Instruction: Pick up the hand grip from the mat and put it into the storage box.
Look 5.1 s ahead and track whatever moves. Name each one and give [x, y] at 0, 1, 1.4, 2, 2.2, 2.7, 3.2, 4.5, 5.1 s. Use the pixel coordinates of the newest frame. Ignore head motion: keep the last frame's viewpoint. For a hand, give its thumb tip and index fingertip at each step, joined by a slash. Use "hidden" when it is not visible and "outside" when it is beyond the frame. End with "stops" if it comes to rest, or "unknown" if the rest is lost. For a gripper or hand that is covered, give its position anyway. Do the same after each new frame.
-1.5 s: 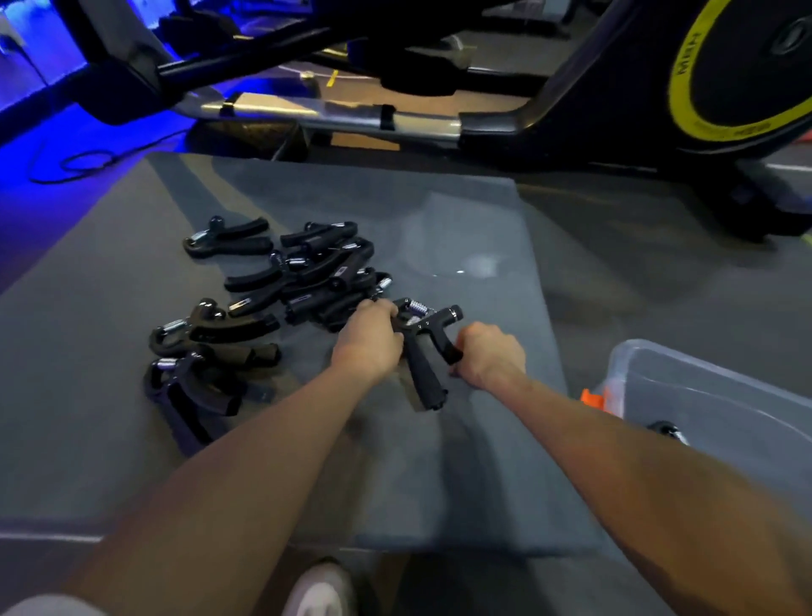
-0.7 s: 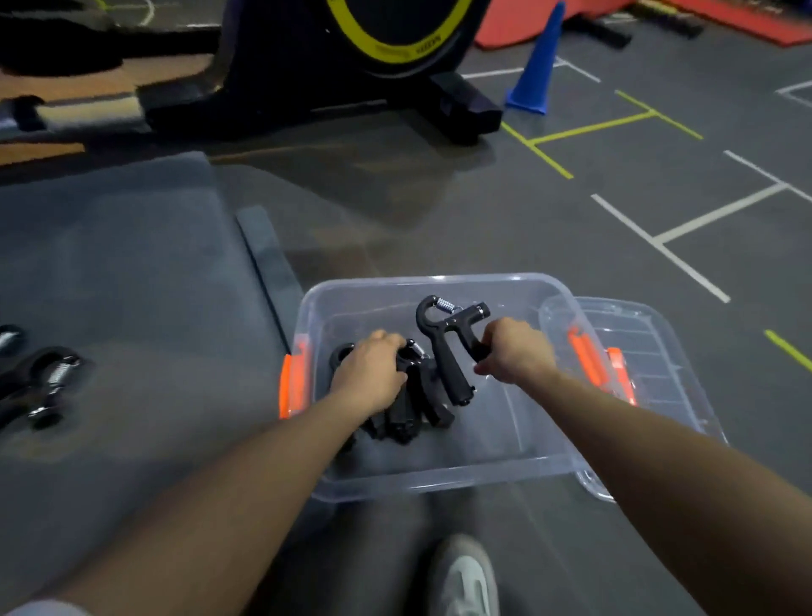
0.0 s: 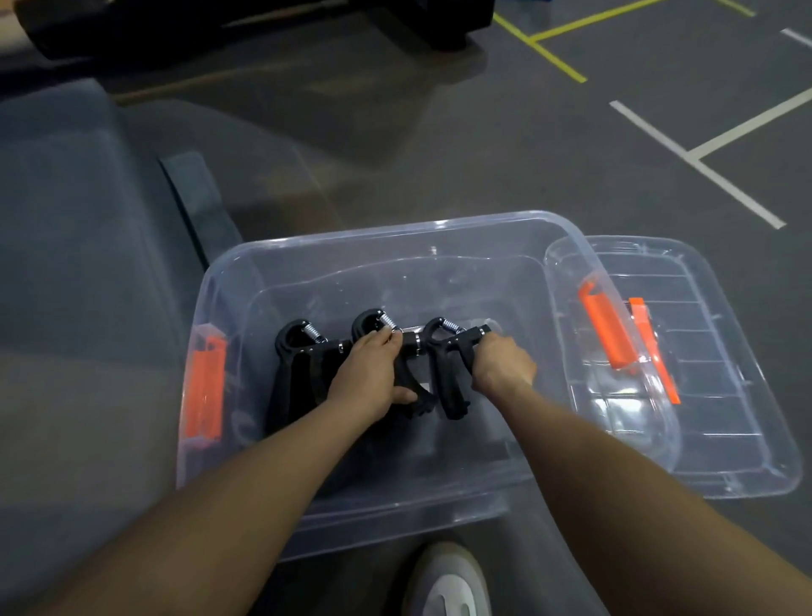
black hand grip: [452, 358] [258, 556] [258, 556] [258, 556] [258, 556] [258, 556] [258, 556] hidden hidden
black hand grip: outside outside outside outside outside outside [131, 209] [448, 360] [457, 376]
left hand: [415, 392]/[398, 322] [99, 363]/[89, 308] outside outside outside outside [141, 236]/[134, 237] [407, 389]/[389, 321] [103, 306]/[116, 263]
right hand: [479, 366]/[486, 352] [177, 302]/[206, 256] outside outside outside outside [132, 277]/[122, 253] [482, 364]/[474, 356] [178, 266]/[206, 239]

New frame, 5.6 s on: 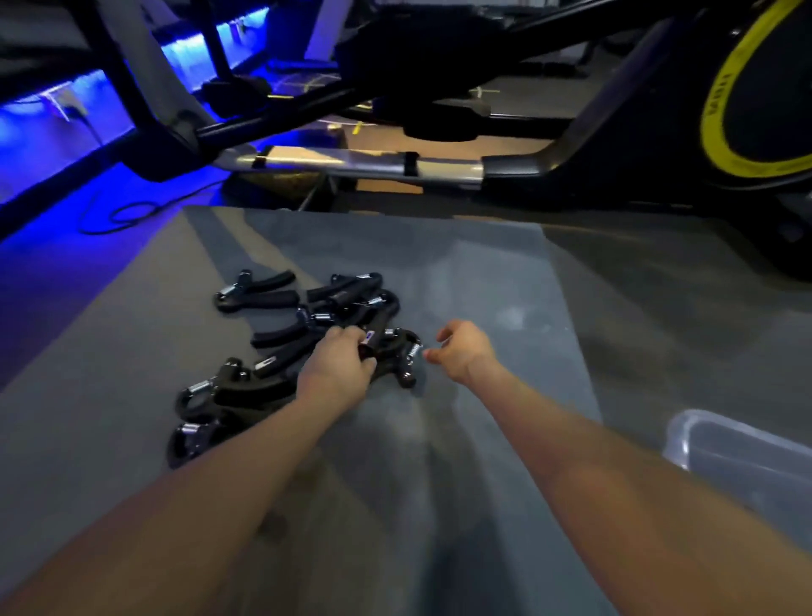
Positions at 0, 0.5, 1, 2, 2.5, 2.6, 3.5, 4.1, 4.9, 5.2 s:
black hand grip: [368, 315] [363, 317] [424, 298] [772, 385] outside outside outside outside stops
left hand: [372, 356]/[362, 335] [335, 353]/[323, 339] [370, 315]/[367, 316] [753, 376]/[775, 388] outside outside outside/[779, 542] [651, 414]/[642, 380] [347, 381]/[343, 357] [351, 377]/[346, 355]
right hand: [424, 351]/[438, 345] [349, 329]/[369, 331] [437, 314]/[442, 327] [799, 395]/[782, 372] outside outside outside [700, 409]/[706, 395] [402, 364]/[410, 353] [415, 367]/[421, 355]

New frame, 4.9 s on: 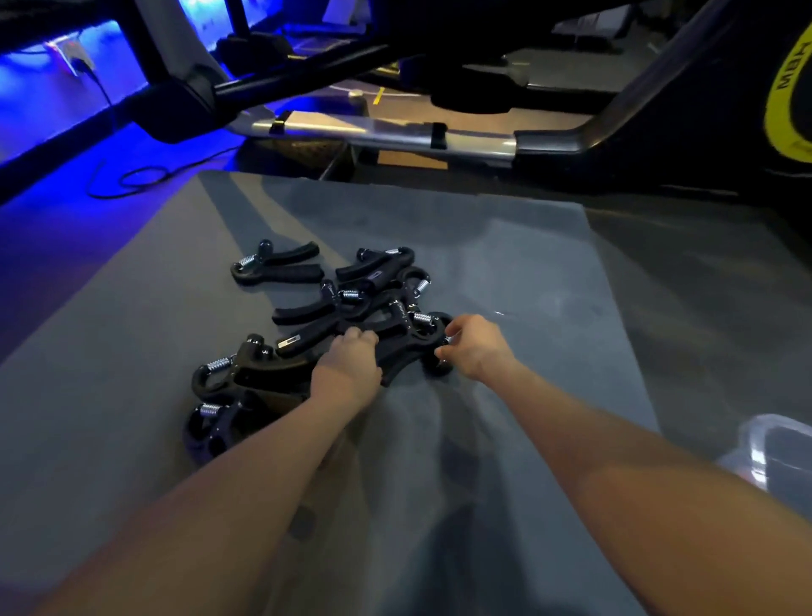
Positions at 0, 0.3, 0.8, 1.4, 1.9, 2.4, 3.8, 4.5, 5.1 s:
black hand grip: [401, 335] [402, 338] [576, 305] outside outside outside hidden hidden hidden
black hand grip: [416, 354] [416, 354] [416, 354] [416, 354] [416, 354] [416, 354] [416, 354] [436, 344] [736, 373]
left hand: [380, 364]/[374, 338] [383, 361]/[376, 337] [545, 319]/[561, 339] outside outside outside [392, 360]/[381, 328] [436, 376]/[397, 355] [713, 393]/[701, 393]
right hand: [440, 349]/[448, 337] [454, 352]/[460, 339] [576, 348]/[589, 330] outside outside outside [455, 358]/[462, 344] [478, 361]/[484, 365] [792, 374]/outside

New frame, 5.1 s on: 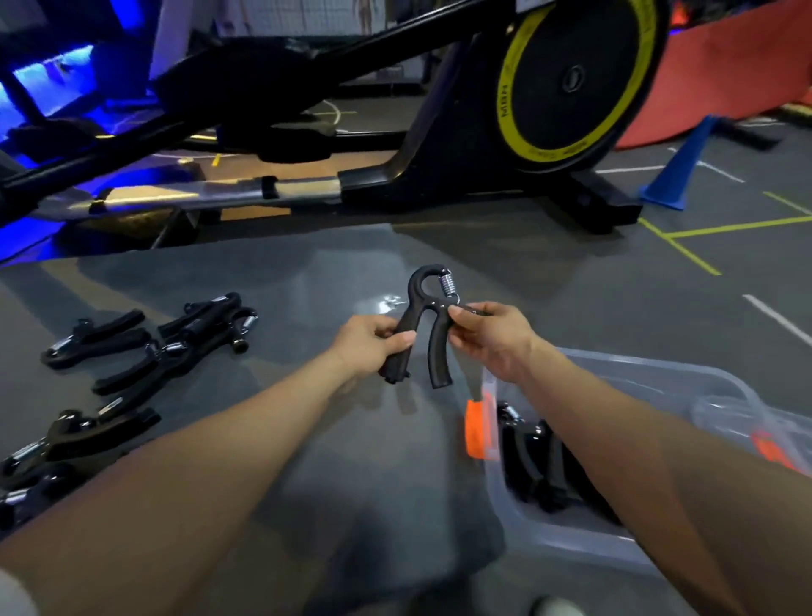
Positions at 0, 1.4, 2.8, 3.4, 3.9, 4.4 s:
black hand grip: [425, 320] [544, 430] hidden hidden hidden hidden
black hand grip: [32, 495] [32, 495] [32, 495] [32, 495] [38, 521] [90, 433]
left hand: [412, 338]/[412, 340] [513, 405]/[508, 378] [316, 384]/[315, 356] [44, 519]/outside [81, 500]/[51, 531] [123, 427]/[109, 428]
right hand: [447, 311]/[454, 310] [558, 447]/[567, 430] [361, 356]/[373, 336] [134, 456]/[159, 433] [112, 468]/[132, 446] [135, 455]/[152, 438]

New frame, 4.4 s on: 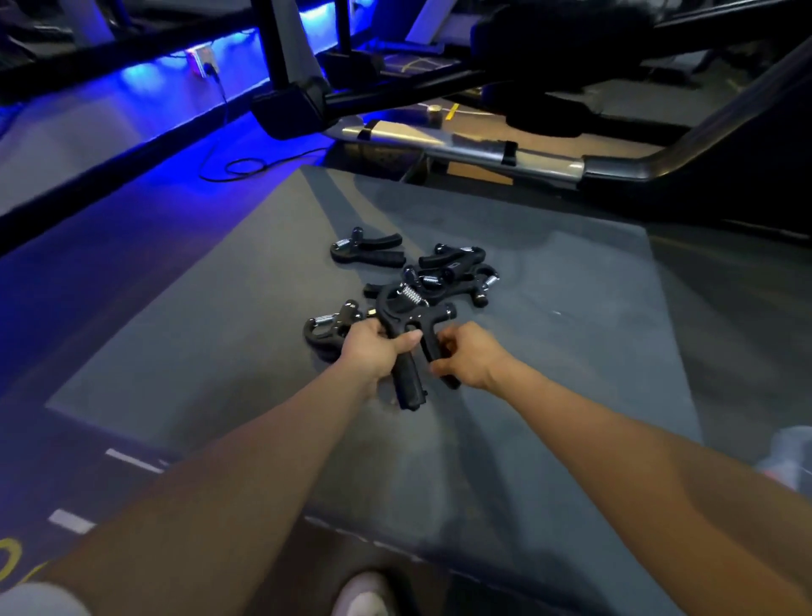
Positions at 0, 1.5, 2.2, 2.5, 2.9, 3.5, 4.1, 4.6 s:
black hand grip: [410, 335] [774, 566] [749, 568] stops
black hand grip: [332, 328] [332, 328] [332, 328] [332, 328] [332, 328] [409, 325] outside outside
left hand: [420, 340]/[411, 336] [801, 522]/outside [722, 426]/[708, 380] [494, 355]/[481, 322] [357, 368]/[345, 340] [394, 362]/[381, 337] [755, 448]/[739, 412] outside
right hand: [424, 367]/[432, 359] outside [778, 426]/[785, 407] [538, 348]/[546, 333] [384, 360]/[396, 341] [428, 352]/[431, 335] outside outside

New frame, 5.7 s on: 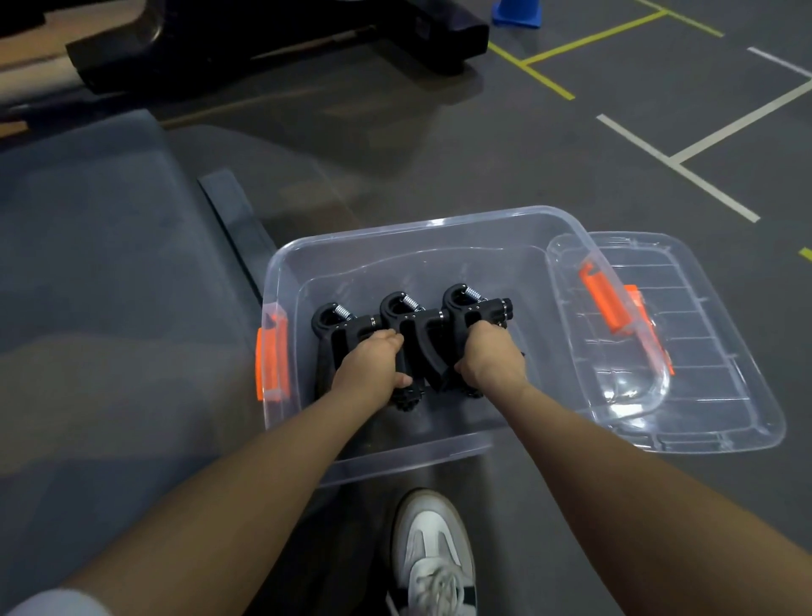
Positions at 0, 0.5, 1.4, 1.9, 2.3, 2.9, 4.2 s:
black hand grip: [472, 324] [366, 415] stops
black hand grip: outside outside outside outside outside [359, 261] [322, 363]
left hand: [402, 376]/[398, 327] [243, 325]/[236, 287] outside outside outside [303, 352]/[309, 308] [239, 360]/[242, 317]
right hand: [470, 363]/[469, 349] [299, 306]/[308, 276] outside outside outside/[10, 296] [397, 300]/[402, 280] [279, 320]/[279, 315]

